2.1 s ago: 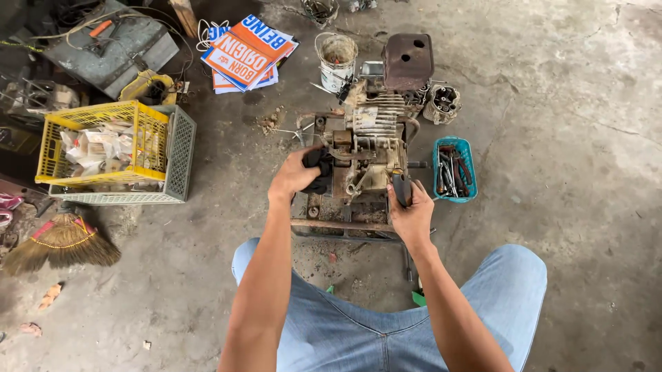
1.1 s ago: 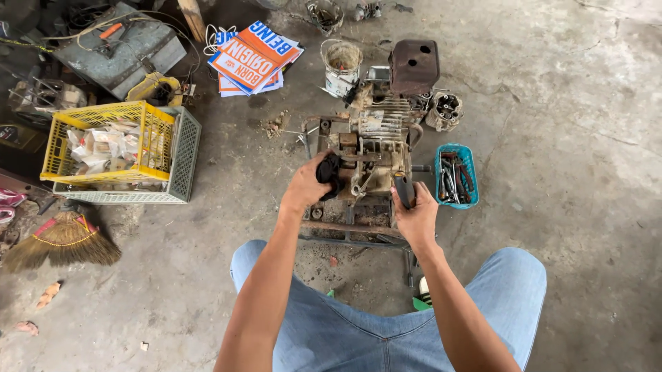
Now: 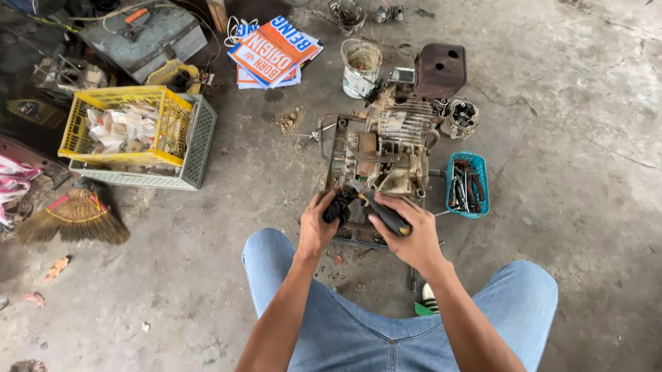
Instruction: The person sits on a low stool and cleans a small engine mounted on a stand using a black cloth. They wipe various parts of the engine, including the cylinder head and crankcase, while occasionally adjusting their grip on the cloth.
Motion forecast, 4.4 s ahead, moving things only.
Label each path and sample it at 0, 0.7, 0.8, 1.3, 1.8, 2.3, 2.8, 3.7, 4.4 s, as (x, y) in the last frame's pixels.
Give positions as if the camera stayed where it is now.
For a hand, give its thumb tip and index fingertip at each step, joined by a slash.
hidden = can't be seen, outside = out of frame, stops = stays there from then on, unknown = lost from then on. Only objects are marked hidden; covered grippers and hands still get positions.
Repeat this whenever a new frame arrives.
black cloth: (338, 205) (346, 188) (344, 194) (344, 182) (343, 190) (340, 190) (347, 188) (338, 196) (350, 201)
scraper with black and yellow handle: (381, 210) (447, 199) (454, 200) (428, 188) stops
left hand: (338, 217)/(338, 187) (345, 191)/(338, 175) (345, 197)/(340, 184) (340, 183)/(332, 170) (344, 186)/(331, 176) (339, 189)/(339, 185) (341, 189)/(348, 195) (335, 201)/(340, 188) (348, 199)/(345, 185)
right hand: (372, 218)/(373, 200) (440, 188)/(439, 189) (468, 185)/(458, 195) (407, 190)/(423, 178) stops

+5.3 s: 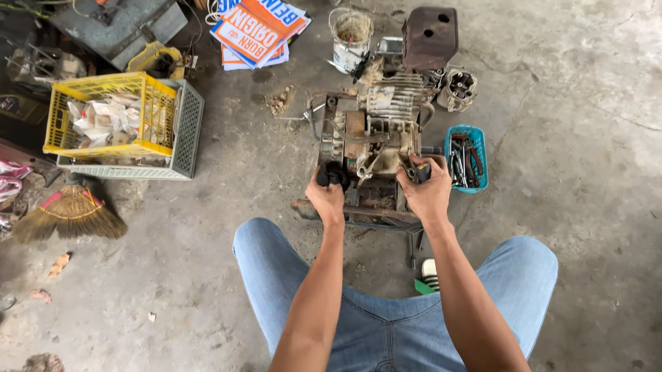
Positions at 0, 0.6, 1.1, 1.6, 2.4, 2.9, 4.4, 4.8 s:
black cloth: (333, 175) (342, 214) (349, 234) (360, 220) (315, 196) (314, 202) (309, 222) (296, 216)
scraper with black and yellow handle: (419, 170) (371, 230) (374, 217) (389, 219) (417, 171) (415, 170) (407, 239) (418, 227)
left hand: (329, 174)/(323, 166) (339, 211)/(335, 193) (355, 228)/(350, 199) (362, 206)/(364, 209) (327, 128)/(325, 132) (322, 140)/(323, 138) (330, 188)/(312, 189) (339, 202)/(319, 208)
right hand: (400, 170)/(409, 160) (346, 229)/(361, 209) (357, 221)/(357, 216) (370, 214)/(368, 214) (389, 155)/(419, 146) (389, 157)/(412, 144) (411, 206)/(410, 218) (420, 197)/(420, 207)

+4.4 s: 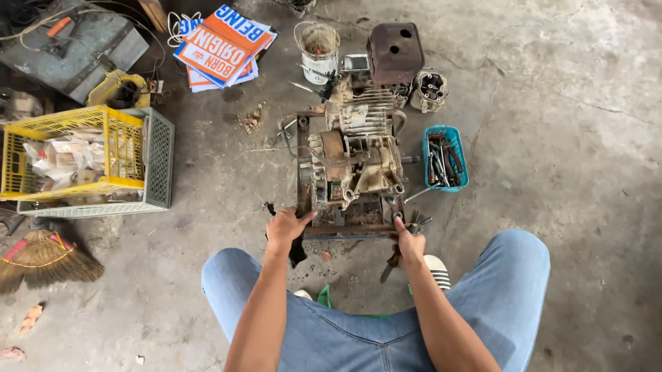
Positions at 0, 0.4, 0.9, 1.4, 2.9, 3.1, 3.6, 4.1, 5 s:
black cloth: (296, 248) (282, 243) (305, 259) (311, 273) (289, 275) (282, 278) (280, 271) (323, 295) (342, 262)
scraper with black and yellow handle: (398, 253) (407, 240) (418, 210) (413, 224) (401, 206) (401, 207) (415, 188) (390, 181) (383, 177)
small engine on rusty metal frame: (358, 143) (351, 144) (340, 147) (334, 159) (316, 165) (315, 169) (316, 164) (309, 171) (309, 171)
left hand: (314, 211)/(295, 212) (324, 224)/(305, 230) (340, 234)/(324, 245) (288, 202)/(283, 215) (271, 244)/(265, 247) (271, 250)/(266, 253) (267, 242)/(250, 240) (298, 269)/(299, 261) (295, 236)/(298, 235)
right hand: (398, 219)/(398, 231) (406, 209)/(407, 218) (409, 188)/(412, 196) (393, 200)/(406, 206) (385, 204)/(391, 170) (384, 207)/(391, 175) (407, 175)/(413, 167) (373, 150)/(379, 149) (369, 259)/(370, 262)

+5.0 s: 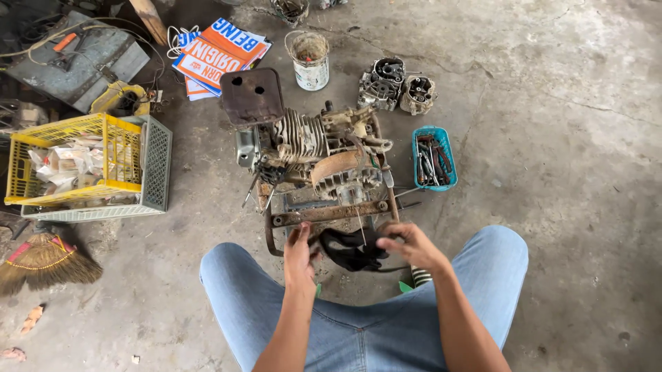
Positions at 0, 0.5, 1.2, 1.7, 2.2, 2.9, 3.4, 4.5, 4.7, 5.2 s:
black cloth: (352, 249) (399, 237) (389, 196) (396, 216) (403, 207) (393, 207) (388, 207) (410, 205) (402, 196) (394, 209)
left hand: (306, 223)/(309, 224) (400, 239)/(394, 239) (374, 173)/(368, 148) (396, 216)/(391, 209) (384, 198)/(386, 204) (369, 184)/(367, 192) (366, 195)/(371, 201) (382, 198)/(387, 204) (390, 198)/(393, 206) (370, 189)/(368, 192)
right hand: (378, 243)/(379, 246) (403, 223)/(400, 217) (379, 190)/(395, 177) (387, 203)/(388, 195) (393, 191)/(390, 186) (382, 203)/(382, 199) (379, 192)/(382, 190) (396, 199)/(397, 194) (396, 185)/(398, 185) (386, 193)/(388, 201)

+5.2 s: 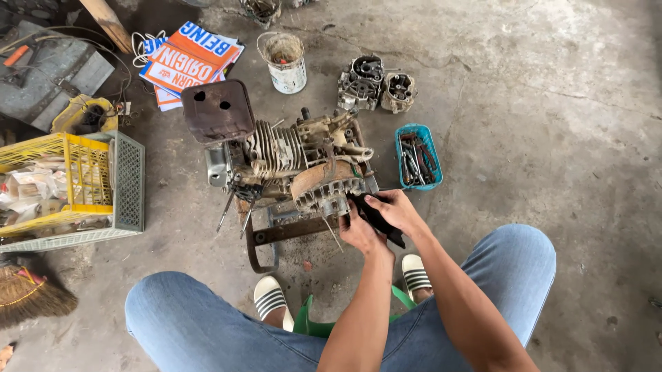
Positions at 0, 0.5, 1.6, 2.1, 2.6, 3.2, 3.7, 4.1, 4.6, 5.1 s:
black cloth: (376, 218) (370, 212) (384, 228) (349, 192) (358, 189) (356, 214) (361, 225) (358, 219) (364, 233) (330, 246)
left hand: (350, 200)/(349, 202) (350, 196)/(349, 201) (388, 239)/(374, 234) (315, 204)/(303, 199) (297, 191)/(299, 172) (324, 202)/(309, 164) (327, 196)/(312, 161) stops
right hand: (367, 201)/(370, 209) (368, 193)/(368, 195) (389, 187)/(380, 201) (342, 193)/(343, 191) (351, 194)/(352, 194) (356, 200)/(355, 201) (375, 196)/(365, 201) (358, 199)/(360, 200) (358, 212)/(356, 212) (363, 202)/(355, 201)

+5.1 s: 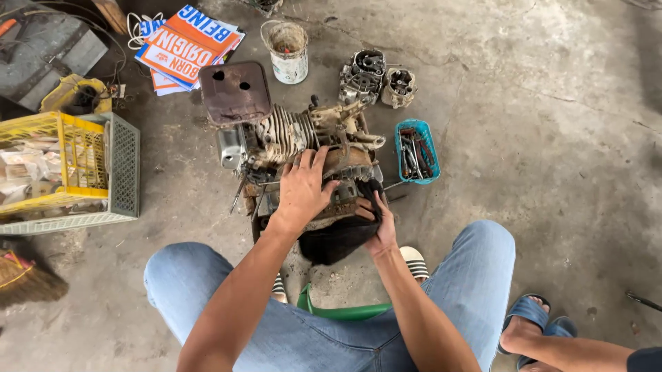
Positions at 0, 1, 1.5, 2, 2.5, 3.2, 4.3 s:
black cloth: (343, 234) (426, 202) (398, 227) (429, 150) (410, 204) (377, 219) (415, 194)
left hand: (336, 182)/(324, 148) (340, 178)/(327, 146) (340, 176)/(328, 144) (339, 179)/(327, 146) (349, 189)/(337, 153) (349, 192)/(355, 196) (346, 175)/(347, 148)
right hand: (376, 189)/(368, 189) (387, 195)/(376, 190) (394, 198)/(383, 191) (450, 142)/(447, 136) (429, 194)/(420, 188) (403, 203)/(396, 212) (391, 172)/(378, 170)

